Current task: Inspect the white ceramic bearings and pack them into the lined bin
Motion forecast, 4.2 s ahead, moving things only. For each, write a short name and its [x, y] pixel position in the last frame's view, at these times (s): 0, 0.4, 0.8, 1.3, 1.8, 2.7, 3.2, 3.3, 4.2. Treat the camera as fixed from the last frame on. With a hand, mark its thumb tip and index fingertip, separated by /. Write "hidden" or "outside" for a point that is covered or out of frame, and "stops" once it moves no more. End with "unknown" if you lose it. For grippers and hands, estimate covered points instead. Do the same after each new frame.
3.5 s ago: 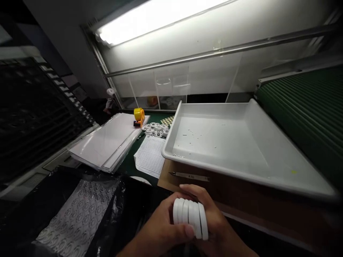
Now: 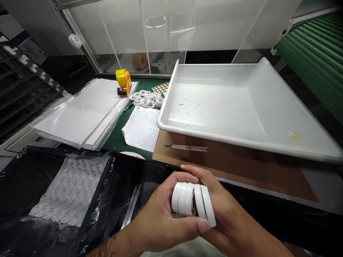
stack of white ceramic bearings: [193, 202] [189, 202] [190, 197] [195, 206] [210, 213] [215, 211] [216, 213] [216, 212] [191, 202]
left hand: [216, 233]/[196, 187] [214, 235]/[196, 189] [206, 221]/[196, 180] [213, 239]/[201, 185] [227, 250]/[208, 187] [239, 254]/[207, 193] [238, 241]/[217, 195] [238, 247]/[215, 196] [211, 223]/[197, 185]
right hand: [184, 217]/[176, 186] [192, 219]/[184, 210] [199, 212]/[190, 209] [206, 208]/[189, 210] [200, 214]/[190, 211] [201, 221]/[199, 178] [205, 206]/[199, 179] [205, 211]/[197, 184] [192, 221]/[180, 199]

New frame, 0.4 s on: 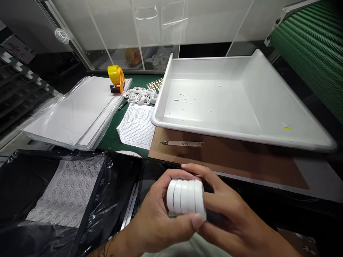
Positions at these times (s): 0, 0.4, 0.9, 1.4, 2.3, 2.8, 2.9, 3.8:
stack of white ceramic bearings: [185, 198] [186, 193] [191, 201] [206, 208] [211, 206] [212, 208] [212, 206] [188, 197]
left hand: [210, 230]/[193, 184] [202, 217]/[191, 175] [209, 234]/[197, 181] [223, 244]/[204, 182] [235, 246]/[203, 187] [234, 234]/[213, 189] [234, 240]/[211, 190] [207, 218]/[193, 180]
right hand: [189, 215]/[180, 206] [195, 207]/[186, 205] [203, 203]/[185, 206] [196, 209]/[187, 206] [198, 216]/[195, 173] [202, 201]/[195, 175] [201, 206]/[193, 180] [189, 216]/[177, 195]

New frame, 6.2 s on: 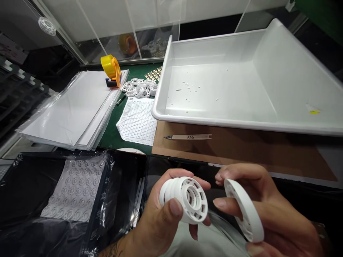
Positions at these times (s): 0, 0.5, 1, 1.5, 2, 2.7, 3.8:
stack of white ceramic bearings: [184, 199] [184, 202] [186, 203] [176, 190] [149, 189] [160, 200] [168, 200]
single white ceramic bearing: hidden [233, 225] [226, 209] [220, 148] stops
slim metal craft knife: [188, 137] [188, 137] [188, 137] [188, 137] [186, 150] [178, 206] [186, 207]
left hand: [177, 201]/[193, 178] [180, 212]/[192, 181] [196, 226]/[195, 182] [183, 196]/[181, 171] [142, 183]/[152, 168] [156, 205]/[171, 180] [167, 204]/[175, 184]

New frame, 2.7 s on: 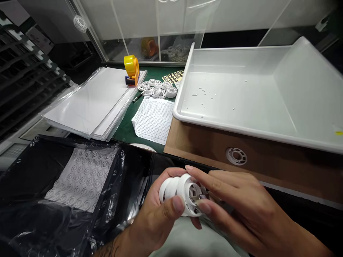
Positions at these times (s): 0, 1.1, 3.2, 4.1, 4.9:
stack of white ceramic bearings: [182, 194] [188, 196] [191, 193] [210, 199] [235, 207]
left hand: [183, 197]/[192, 178] [191, 198]/[192, 182] [169, 172]/[202, 177] [213, 214]/[206, 178] [184, 208]/[205, 174]
right hand: [204, 199]/[183, 171] [213, 205]/[187, 184] [229, 205]/[224, 211] [218, 219]/[216, 225] [224, 221]/[220, 229]

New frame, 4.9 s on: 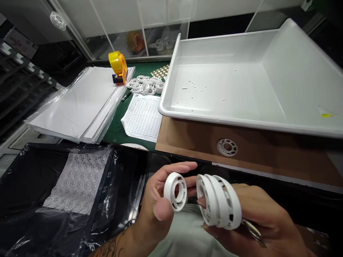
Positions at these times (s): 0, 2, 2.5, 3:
stack of white ceramic bearings: [215, 201] [221, 216] [238, 182] [244, 179]
slim metal craft knife: [251, 231] [241, 222] [260, 206] [285, 184]
left hand: [159, 209]/[190, 169] [240, 250]/[226, 206] [263, 177]/[229, 167] [282, 211]/[255, 184]
right hand: [204, 217]/[204, 224] [223, 237]/[235, 238] unknown

